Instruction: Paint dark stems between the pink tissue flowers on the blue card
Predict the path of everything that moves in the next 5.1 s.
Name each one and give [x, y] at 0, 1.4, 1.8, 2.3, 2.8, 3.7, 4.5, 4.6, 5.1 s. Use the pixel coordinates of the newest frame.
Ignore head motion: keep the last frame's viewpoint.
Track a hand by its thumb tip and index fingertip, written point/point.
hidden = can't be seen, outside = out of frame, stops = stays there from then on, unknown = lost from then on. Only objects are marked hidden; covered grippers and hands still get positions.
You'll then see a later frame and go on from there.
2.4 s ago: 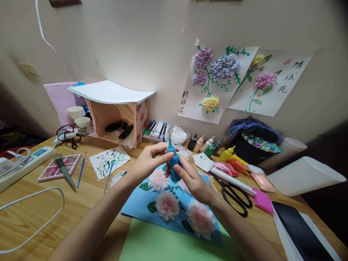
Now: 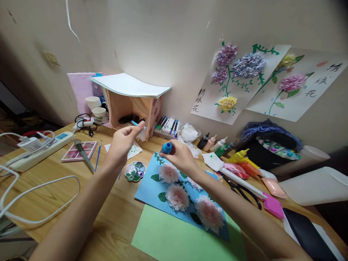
blue paint bottle: [167, 149] [149, 145] stops
blue nozzle cap: [138, 125] [104, 148] [97, 146] [114, 151] [115, 151] [115, 150] [120, 155] stops
thin blue paintbrush: hidden hidden [112, 155] [157, 125] [151, 125] [159, 123] [144, 156] [144, 156] [139, 159]
left hand: [147, 122]/[141, 134] [104, 142]/[109, 149] [97, 140]/[103, 146] [115, 145]/[116, 151] [116, 146]/[116, 151] [115, 145]/[117, 150] [122, 150]/[122, 156] [123, 150]/[123, 157] [123, 152]/[125, 159]
right hand: [161, 154]/[165, 150] [124, 167]/[126, 167] [122, 161]/[126, 163] [163, 126]/[162, 126] [157, 127]/[156, 128] [164, 122]/[163, 122] [151, 153]/[152, 154] [150, 153]/[152, 155] [148, 161]/[146, 162]

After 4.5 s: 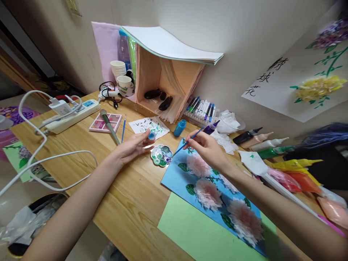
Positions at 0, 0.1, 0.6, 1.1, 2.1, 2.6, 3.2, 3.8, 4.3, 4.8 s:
blue nozzle cap: [151, 136] [152, 136] [154, 138] [146, 134] [142, 137] stops
thin blue paintbrush: [186, 143] [185, 143] [185, 146] [184, 147] [183, 151] stops
left hand: [152, 129]/[150, 136] [153, 130]/[152, 137] [155, 132]/[153, 140] [155, 134]/[152, 139] [165, 169]/[167, 134] [164, 168]/[168, 142] stops
right hand: [187, 139]/[187, 140] [186, 139]/[186, 141] [184, 149]/[181, 149] [185, 149]/[181, 150] [184, 151]/[181, 153] stops

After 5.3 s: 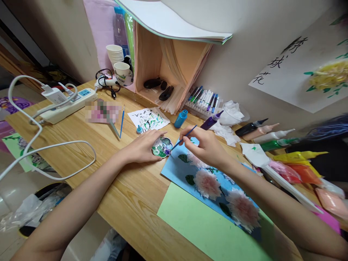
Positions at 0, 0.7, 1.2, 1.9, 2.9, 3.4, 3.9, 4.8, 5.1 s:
thin blue paintbrush: [183, 138] [183, 136] [187, 140] [186, 154] [191, 145] [191, 146] [195, 143] [230, 97] [218, 95]
right hand: [184, 138]/[181, 140] [183, 136]/[182, 139] [187, 140]/[188, 144] [189, 159]/[185, 164] [195, 147]/[188, 150] [196, 147]/[189, 151] [199, 143]/[191, 148] [235, 94]/[218, 99] [220, 91]/[209, 99]

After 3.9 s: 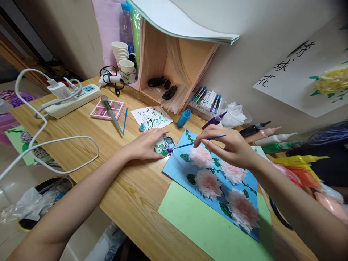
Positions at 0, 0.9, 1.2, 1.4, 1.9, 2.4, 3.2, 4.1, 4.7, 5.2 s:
thin blue paintbrush: [198, 142] [237, 97] [223, 96] [216, 97] [212, 96] [214, 95] [205, 129] [201, 145] [201, 144] [202, 140]
right hand: [203, 143]/[195, 147] [241, 94]/[224, 99] [226, 91]/[214, 99] [219, 93]/[209, 102] [214, 93]/[206, 103] [221, 86]/[210, 98] [213, 121]/[204, 128] [208, 140]/[200, 146] [211, 138]/[202, 144] [212, 133]/[203, 139]

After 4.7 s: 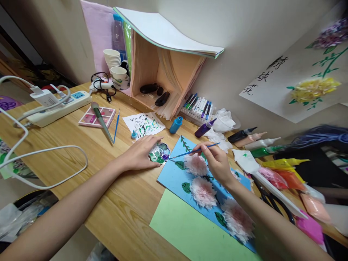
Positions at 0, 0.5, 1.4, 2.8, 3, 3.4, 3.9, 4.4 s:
blue paint bottle: [176, 125] [176, 125] [176, 125] [208, 126] [212, 129] [211, 129] [214, 129] [215, 128]
thin blue paintbrush: [193, 152] [194, 148] [217, 131] outside outside outside outside outside
left hand: [161, 164]/[164, 140] [161, 164]/[164, 140] [163, 162]/[164, 135] [210, 133]/[211, 122] [215, 136]/[212, 124] [207, 131]/[208, 127] [211, 133]/[212, 129] [211, 131]/[211, 126]
right hand: [202, 146]/[194, 151] [202, 141]/[195, 147] [219, 134]/[208, 130] unknown

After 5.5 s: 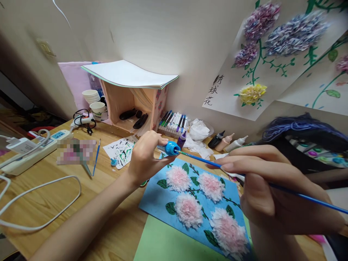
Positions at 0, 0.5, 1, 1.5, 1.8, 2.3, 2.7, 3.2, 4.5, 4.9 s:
blue paint bottle: [172, 149] [172, 148] [157, 142] [156, 145] [155, 146] [151, 149] stops
thin blue paintbrush: hidden hidden [205, 162] [161, 181] [161, 181] [163, 177] [154, 173] [154, 173] [157, 171] [153, 169]
left hand: [175, 152]/[166, 148] [177, 152]/[165, 146] [164, 145]/[157, 139] [161, 148]/[156, 142] [160, 149]/[156, 141] [155, 143]/[154, 137] [165, 164]/[166, 163] [162, 165]/[162, 167] [144, 187]/[142, 160] [143, 187]/[141, 160]

